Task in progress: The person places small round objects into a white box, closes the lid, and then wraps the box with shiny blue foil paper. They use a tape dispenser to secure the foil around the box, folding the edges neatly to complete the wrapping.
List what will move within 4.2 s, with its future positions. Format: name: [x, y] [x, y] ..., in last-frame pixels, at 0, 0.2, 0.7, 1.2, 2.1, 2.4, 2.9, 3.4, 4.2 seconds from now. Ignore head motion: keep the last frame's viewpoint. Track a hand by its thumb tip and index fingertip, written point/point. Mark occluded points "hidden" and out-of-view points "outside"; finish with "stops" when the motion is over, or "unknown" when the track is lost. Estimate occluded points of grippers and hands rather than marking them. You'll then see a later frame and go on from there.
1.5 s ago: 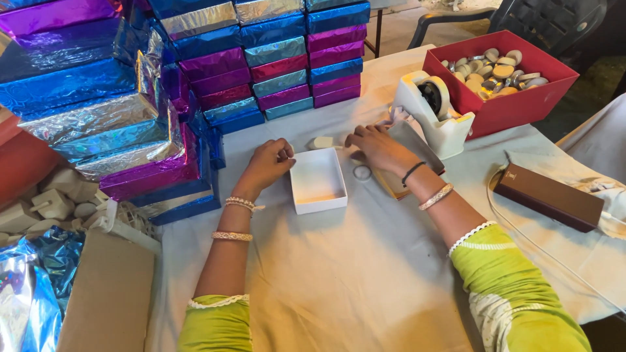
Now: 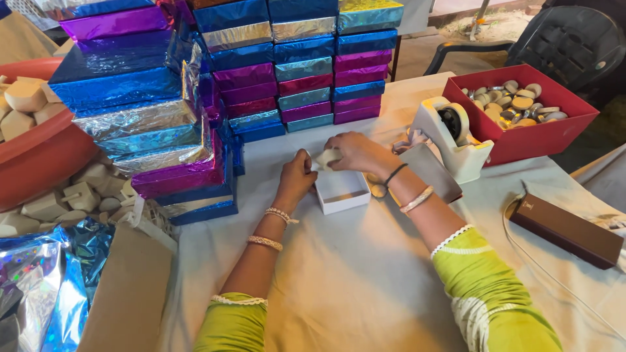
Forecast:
wooden spinning top: [329, 157] [329, 167] [328, 166] [343, 159] stops
wooden spinning top: [305, 156] [307, 157] [304, 154] [299, 161] [289, 173] [294, 174] [341, 176] [350, 189] [347, 183]
small round wooden disc: [373, 177] hidden hidden hidden hidden hidden hidden hidden [368, 161]
left hand: [316, 173]/[308, 166] [317, 172]/[308, 167] [311, 164]/[302, 160] [306, 180]/[305, 151] [292, 180]/[295, 167] [300, 182]/[292, 160] [335, 188]/[353, 166] [349, 204]/[356, 180] [347, 193]/[352, 171]
right hand: [330, 167]/[329, 151] [331, 178]/[325, 160] [330, 172]/[325, 158] [349, 160]/[343, 147] [352, 159]/[349, 147] [349, 155]/[348, 145] [346, 157]/[348, 146] [348, 159]/[349, 147] [374, 182]/[367, 166]

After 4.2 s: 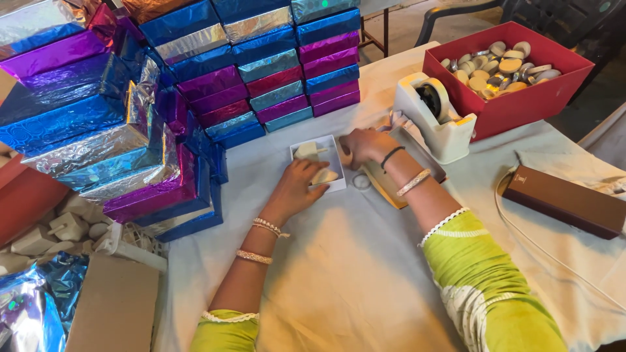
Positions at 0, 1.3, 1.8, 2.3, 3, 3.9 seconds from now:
small round wooden disc: [345, 151] [300, 156] [310, 156] [306, 155] [307, 150] [312, 152]
small metal ring: [361, 181] [359, 154] [310, 148] [307, 152] [307, 150] [312, 152]
left hand: [326, 187]/[328, 164] [310, 163]/[304, 143] [322, 163]/[312, 138] [318, 162]/[301, 135] [310, 163]/[303, 136] [304, 162]/[300, 137]
right hand: [359, 170]/[350, 154] [365, 168]/[362, 152] [310, 148]/[307, 141] [306, 148]/[301, 144] [311, 159]/[299, 146] [313, 170]/[309, 153]

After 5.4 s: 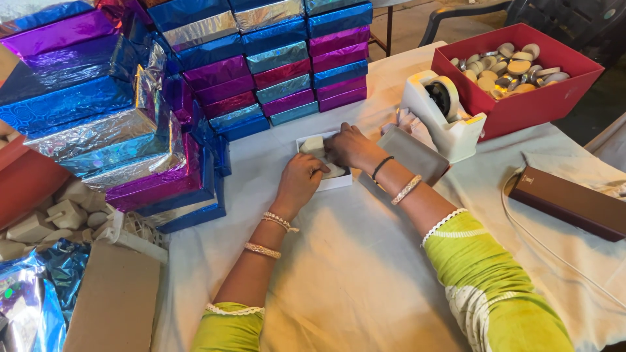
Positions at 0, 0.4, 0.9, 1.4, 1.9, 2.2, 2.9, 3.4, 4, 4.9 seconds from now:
pink and white printed box lid: [412, 159] [412, 159] [398, 184] [404, 181] [310, 106] [303, 116] [320, 137] [321, 150] [322, 155] [323, 158]
left hand: [319, 172]/[327, 171] [318, 171]/[326, 170] [323, 170]/[313, 168] [323, 162]/[313, 162] [301, 137]/[304, 154] [241, 124]/[254, 116] [297, 150]/[293, 137] [293, 148]/[301, 141] [315, 188]/[310, 155] [320, 193]/[310, 154]
right hand: [334, 160]/[328, 151] [337, 159]/[329, 144] [361, 170]/[372, 153] [395, 162]/[387, 152] [333, 86]/[328, 70] [337, 111]/[324, 99] [343, 126]/[328, 116] [347, 163]/[328, 141] [353, 182]/[328, 151] [331, 148]/[335, 131]

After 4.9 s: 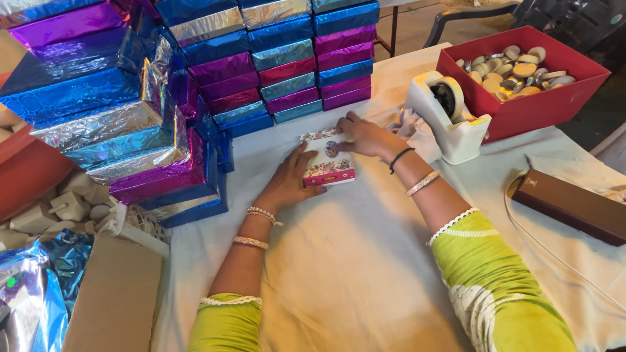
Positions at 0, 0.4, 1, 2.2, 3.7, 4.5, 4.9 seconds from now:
pink and white printed box lid: [327, 156] [321, 156] [308, 164] stops
shiny blue foil sheet: [34, 295] [34, 295] [34, 295] [34, 295] [49, 281] [35, 297] [2, 325]
left hand: [323, 191]/[314, 152] [331, 186]/[314, 137] [295, 246]/[285, 201] [46, 286]/[22, 264] [84, 256]/[44, 256] outside outside
right hand: [335, 147]/[339, 130] [345, 144]/[348, 127] [339, 126]/[338, 108] [346, 126]/[346, 117] stops

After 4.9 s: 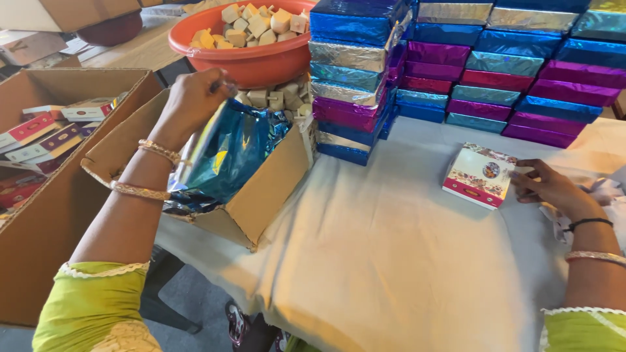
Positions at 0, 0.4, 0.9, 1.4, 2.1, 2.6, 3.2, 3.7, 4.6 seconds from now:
shiny blue foil sheet: [223, 152] [238, 162] [237, 167] [256, 154] [285, 134] [404, 156] [484, 168] [487, 178] [446, 162]
left hand: [230, 89]/[224, 81] [258, 122]/[246, 122] [260, 146]/[263, 140] [249, 156]/[251, 149] [240, 150]/[237, 121] [246, 158]/[239, 143] [437, 183]/[456, 128] [502, 214]/[519, 168] [478, 212]/[489, 203]
right hand: [515, 176]/[516, 168] [476, 127]/[471, 112] [265, 148]/[239, 110] [286, 135]/[282, 128] [379, 112]/[366, 103] [511, 98]/[511, 93] [539, 150]/[538, 147] [559, 152]/[550, 144] [501, 193]/[513, 182]

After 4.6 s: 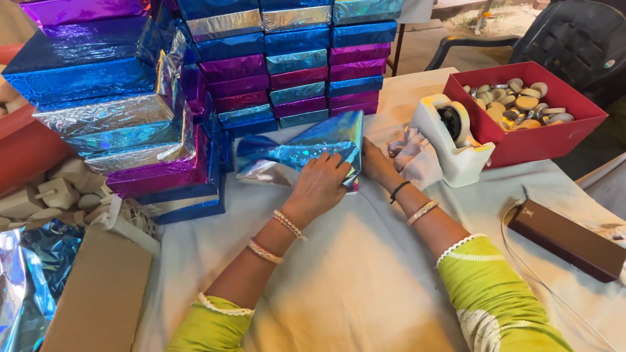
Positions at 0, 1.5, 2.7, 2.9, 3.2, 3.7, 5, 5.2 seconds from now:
pink and white printed box lid: hidden hidden hidden hidden hidden hidden [366, 112] [327, 146]
shiny blue foil sheet: [298, 152] [303, 166] [351, 180] [329, 205] [328, 206] [343, 201] [325, 209] [335, 213]
left hand: [340, 185]/[344, 174] [357, 192]/[348, 190] [301, 159]/[298, 130] [292, 140]/[286, 108] [366, 182]/[357, 155] [351, 198]/[353, 174] [352, 220]/[361, 200] [356, 218]/[357, 205]
right hand: [350, 154]/[353, 142] [374, 139]/[367, 136] [362, 117]/[353, 118] [360, 127]/[356, 132] [361, 141]/[362, 148] [382, 142]/[382, 131] [396, 93]/[395, 84] [345, 126]/[343, 110]

